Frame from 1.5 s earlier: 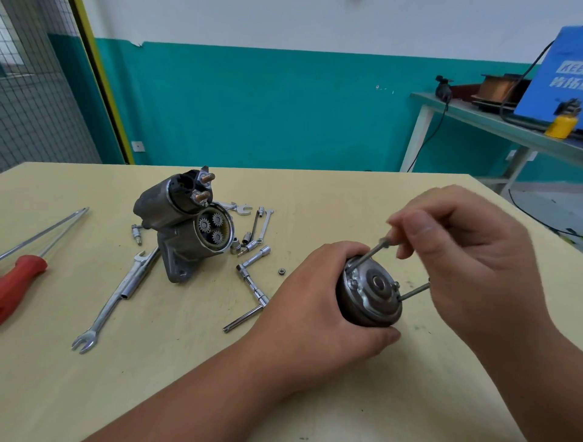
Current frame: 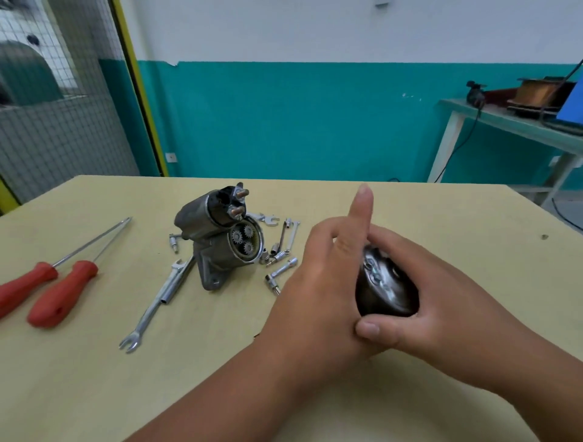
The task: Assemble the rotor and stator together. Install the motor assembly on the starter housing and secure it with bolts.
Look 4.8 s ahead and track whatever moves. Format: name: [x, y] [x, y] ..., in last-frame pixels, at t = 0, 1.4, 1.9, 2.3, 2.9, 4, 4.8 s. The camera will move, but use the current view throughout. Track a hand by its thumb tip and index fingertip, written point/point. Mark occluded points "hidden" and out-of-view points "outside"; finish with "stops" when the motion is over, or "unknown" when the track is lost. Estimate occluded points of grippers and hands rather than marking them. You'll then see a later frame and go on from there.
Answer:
black and silver cylindrical motor assembly: [383, 284] [404, 263] [356, 328] [352, 324] [381, 317] [321, 343] [318, 336]
starter housing with solenoid: [219, 237] [245, 286] [226, 303] [227, 304] [220, 313] [221, 326] [225, 325]
long through bolt: hidden [317, 259] [267, 339] [266, 334] [285, 331] [385, 356] [394, 340]
long through bolt: hidden [326, 272] [282, 308] [280, 310] [292, 310] hidden hidden
left hand: [400, 327]/[369, 195] [270, 284]/[272, 227] [265, 267]/[263, 235] [267, 268]/[266, 241] [271, 271]/[267, 244] [280, 289]/[278, 251] [289, 282]/[285, 247]
right hand: [352, 334]/[350, 216] [411, 292]/[419, 222] [362, 355]/[364, 283] [356, 359]/[361, 287] [344, 267]/[353, 263] [325, 361]/[329, 295] [322, 372]/[309, 284]

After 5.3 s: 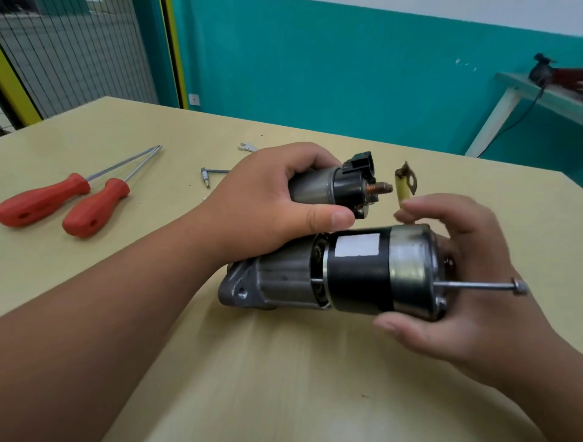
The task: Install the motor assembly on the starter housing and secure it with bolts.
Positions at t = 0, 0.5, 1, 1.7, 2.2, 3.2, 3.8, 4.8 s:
black and silver cylindrical motor assembly: [383, 271] [349, 145] [333, 150] [336, 144] [332, 148] [341, 158] [340, 162] [321, 187]
starter housing with solenoid: [287, 251] [293, 212] [290, 225] [285, 218] [288, 216] [295, 214] [297, 217] [264, 202]
T-handle socket wrench: [352, 247] [352, 247] [352, 247] [352, 247] [352, 247] [352, 247] [338, 259] [472, 170]
long through bolt: [478, 285] [383, 83] [351, 76] [360, 93] [357, 96] [370, 126] [363, 125] [373, 201]
long through bolt: [448, 262] hidden hidden [354, 73] [345, 78] [363, 84] [360, 85] [363, 141]
left hand: [355, 214]/[347, 181] [295, 138]/[293, 133] [290, 147]/[285, 144] [285, 143]/[288, 134] [285, 137]/[284, 128] [296, 144]/[297, 128] [293, 140]/[297, 122] [311, 174]/[292, 153]
right hand: [376, 328]/[405, 199] [332, 150]/[381, 83] [325, 150]/[325, 136] [324, 155]/[323, 111] [323, 159]/[320, 123] [394, 80]/[400, 0] [357, 259]/[319, 229] [495, 161]/[480, 161]

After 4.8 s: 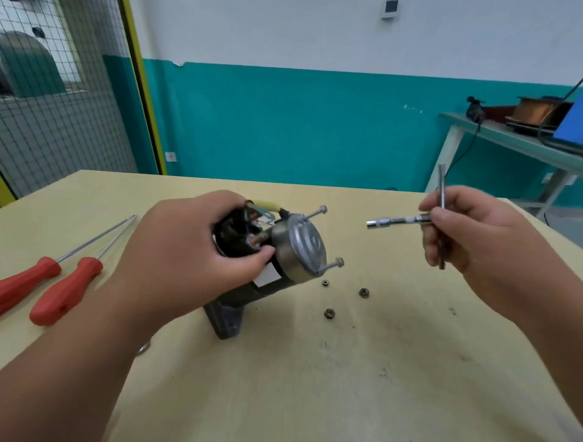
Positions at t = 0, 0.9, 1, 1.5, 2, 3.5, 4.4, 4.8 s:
black and silver cylindrical motor assembly: [284, 257] [314, 304] [307, 298] [281, 268] [280, 270] [293, 284] [320, 278] [298, 225]
starter housing with solenoid: [232, 278] [288, 282] [281, 275] [226, 280] [228, 284] [250, 281] [260, 291] [255, 276]
T-handle socket wrench: [419, 220] [405, 285] [395, 292] [381, 279] [374, 277] [369, 289] [395, 230] [345, 117]
long through bolt: [332, 265] [336, 332] [328, 323] [317, 282] [317, 284] [319, 302] [372, 294] [329, 202]
long through bolt: [315, 213] [343, 283] [333, 276] [311, 238] [311, 239] [320, 257] [363, 237] [312, 169]
left hand: [272, 249]/[255, 228] [311, 298]/[297, 268] [301, 290]/[289, 261] [283, 260]/[267, 225] [282, 263]/[269, 227] [291, 272]/[279, 237] [312, 267]/[299, 217] [257, 212]/[249, 192]
right hand: [435, 211]/[420, 215] [427, 285]/[418, 281] [407, 292]/[405, 291] [395, 279]/[390, 275] [389, 281]/[385, 274] [391, 287]/[376, 289] [398, 208]/[392, 188] [343, 90]/[348, 70]

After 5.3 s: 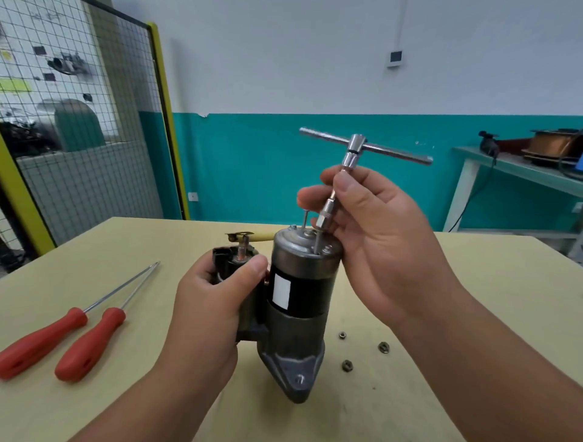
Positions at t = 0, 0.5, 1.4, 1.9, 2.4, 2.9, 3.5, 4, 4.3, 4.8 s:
black and silver cylindrical motor assembly: [302, 273] [313, 282] [309, 279] stops
T-handle socket wrench: [346, 169] [350, 172] [348, 170] [345, 169] [337, 169] [339, 168] [337, 168] [336, 168] [332, 168] [338, 167]
long through bolt: [318, 242] [333, 251] [327, 249] [323, 248] stops
left hand: [259, 265]/[254, 253] [270, 268]/[266, 254] [266, 266]/[270, 248] [264, 265]/[264, 245] stops
right hand: [339, 178]/[324, 179] [343, 183]/[324, 203] [326, 187]/[301, 221] [340, 193]/[290, 196] [324, 193]/[298, 210] [335, 196]/[300, 207] [331, 194]/[304, 209] [335, 193]/[303, 202] [328, 192]/[309, 207] [330, 192]/[309, 208]

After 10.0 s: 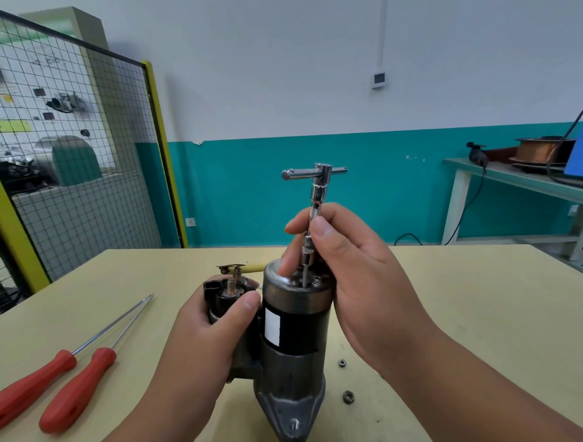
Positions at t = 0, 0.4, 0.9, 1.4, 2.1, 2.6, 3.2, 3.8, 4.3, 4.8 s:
T-handle socket wrench: [317, 198] [319, 199] [320, 199] [314, 199] [321, 201] [318, 200] [317, 200] [299, 201] [313, 199] [324, 202]
right hand: [314, 220]/[292, 232] [313, 221]/[294, 234] [315, 217]/[296, 235] [312, 226]/[287, 237] [305, 224]/[279, 240] [302, 225]/[282, 244] [308, 227]/[272, 228] [309, 226]/[273, 231] [298, 232]/[289, 245] [317, 223]/[285, 234]

